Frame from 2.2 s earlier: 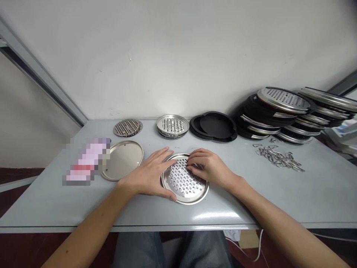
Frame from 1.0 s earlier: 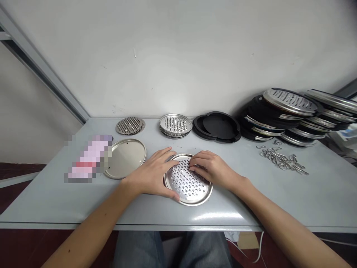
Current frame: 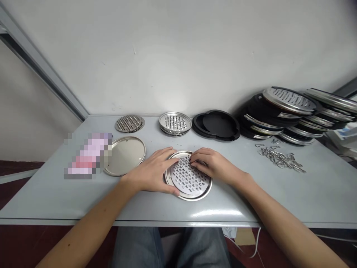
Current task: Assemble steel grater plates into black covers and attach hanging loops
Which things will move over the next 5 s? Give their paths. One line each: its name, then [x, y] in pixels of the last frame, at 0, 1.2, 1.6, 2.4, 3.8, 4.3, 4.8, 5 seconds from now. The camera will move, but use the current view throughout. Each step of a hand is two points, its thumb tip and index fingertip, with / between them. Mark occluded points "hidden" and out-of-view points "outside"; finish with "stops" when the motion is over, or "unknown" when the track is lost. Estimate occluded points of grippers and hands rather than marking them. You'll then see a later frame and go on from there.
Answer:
left hand: [179, 195]/[182, 160] [177, 191]/[182, 158] [177, 190]/[179, 161] [180, 191]/[181, 163] [180, 191]/[179, 158] [182, 189]/[180, 161] stops
right hand: [193, 164]/[190, 165] [191, 163]/[189, 165] [193, 163]/[190, 164] [180, 172]/[176, 171] [178, 171]/[180, 172] stops

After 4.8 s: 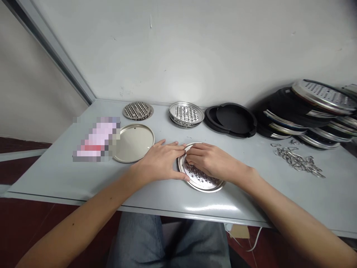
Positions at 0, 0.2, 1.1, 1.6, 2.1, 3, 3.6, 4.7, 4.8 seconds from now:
perforated steel grater disc: [203, 167] [203, 166] [203, 165] [203, 166] [203, 164] [206, 161] [205, 158] stops
round steel tray: [201, 167] [202, 167] [203, 167] [202, 166] [203, 164] [205, 161] [204, 158] stops
left hand: [190, 181]/[190, 153] [191, 180]/[190, 153] [191, 181]/[191, 152] [191, 180]/[190, 154] [193, 180]/[189, 155] [193, 175]/[189, 157] [188, 171]/[188, 158] [185, 168]/[187, 158] [185, 168]/[187, 159]
right hand: [189, 164]/[190, 165] [190, 164]/[190, 165] [195, 161]/[195, 164] [192, 162]/[192, 163] [194, 165]/[190, 164] [197, 165]/[187, 151] [195, 165]/[185, 152] [195, 165]/[186, 155] [194, 167]/[186, 155]

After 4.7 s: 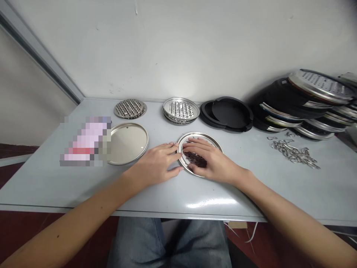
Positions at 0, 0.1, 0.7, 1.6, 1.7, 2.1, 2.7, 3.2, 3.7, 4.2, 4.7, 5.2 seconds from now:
perforated steel grater disc: [201, 154] [201, 154] [201, 155] [202, 154] [202, 154] [204, 153] [204, 152] [205, 153] [193, 156] [191, 151] [192, 145] [191, 146]
round steel tray: [200, 154] [200, 154] [200, 155] [201, 154] [201, 154] [203, 152] [203, 152] [205, 152] [193, 157] [191, 151] [192, 146] [190, 147]
left hand: [181, 167]/[183, 157] [181, 167]/[183, 157] [181, 168]/[184, 157] [182, 167]/[185, 157] [182, 166]/[185, 159] [184, 168]/[189, 159] [184, 164]/[189, 159] [180, 168]/[189, 159] [177, 160]/[178, 150] [184, 162]/[180, 136] [178, 150]/[180, 134] [187, 169]/[188, 141]
right hand: [190, 164]/[182, 153] [190, 165]/[181, 153] [189, 165]/[181, 154] [191, 164]/[184, 154] [191, 163]/[184, 155] [192, 161]/[185, 154] [195, 160]/[186, 153] [193, 160]/[186, 153] [207, 146]/[201, 137] [209, 140]/[204, 132] [204, 140]/[200, 137] [195, 142]/[194, 145]

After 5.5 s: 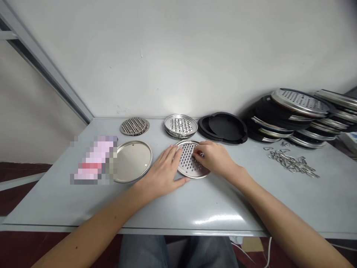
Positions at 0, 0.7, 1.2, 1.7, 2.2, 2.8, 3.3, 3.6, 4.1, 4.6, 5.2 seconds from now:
left hand: [187, 179]/[183, 150] [187, 174]/[181, 147] [186, 174]/[182, 155] [186, 174]/[182, 156] [186, 174]/[181, 153] [186, 175]/[181, 153] [186, 174]/[182, 153] stops
right hand: [196, 153]/[197, 157] [197, 149]/[198, 152] [198, 150]/[201, 153] [196, 151]/[199, 155] [196, 152]/[198, 155] [196, 153]/[196, 156] [194, 152]/[193, 155] [196, 151]/[194, 151] [209, 142]/[201, 139] [211, 149]/[204, 152] [207, 150]/[202, 149]

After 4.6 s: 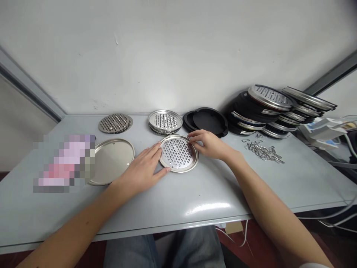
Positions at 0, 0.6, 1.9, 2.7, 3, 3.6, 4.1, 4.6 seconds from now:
right hand: [195, 144]/[188, 147] [191, 145]/[186, 144] [180, 148]/[178, 149] stops

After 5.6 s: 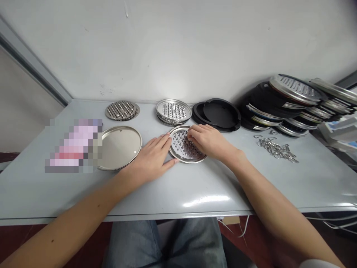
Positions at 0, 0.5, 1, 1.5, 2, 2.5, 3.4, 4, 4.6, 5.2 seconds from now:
perforated steel grater disc: [187, 144] [187, 144] [189, 142] [187, 144] [186, 144] [184, 147] [181, 147] [180, 146] [179, 145] [186, 147]
round steel tray: [187, 144] [187, 144] [187, 145] [187, 145] [186, 144] [183, 148] [180, 148] [179, 146] [177, 146] [186, 148]
left hand: [177, 159]/[173, 138] [177, 159]/[173, 138] [177, 160]/[174, 142] [177, 159]/[174, 141] [175, 159]/[173, 142] [179, 144]/[179, 135] [191, 145]/[193, 147] [189, 143]/[189, 148] [187, 144]/[186, 149] [183, 134]/[184, 135]
right hand: [190, 137]/[190, 140] [190, 137]/[190, 139] [190, 136]/[190, 138] [189, 137]/[188, 141] [201, 130]/[195, 130] [203, 139]/[197, 137] [200, 139]/[195, 137] [199, 141]/[194, 137] [199, 143]/[193, 141] [201, 140]/[197, 138]

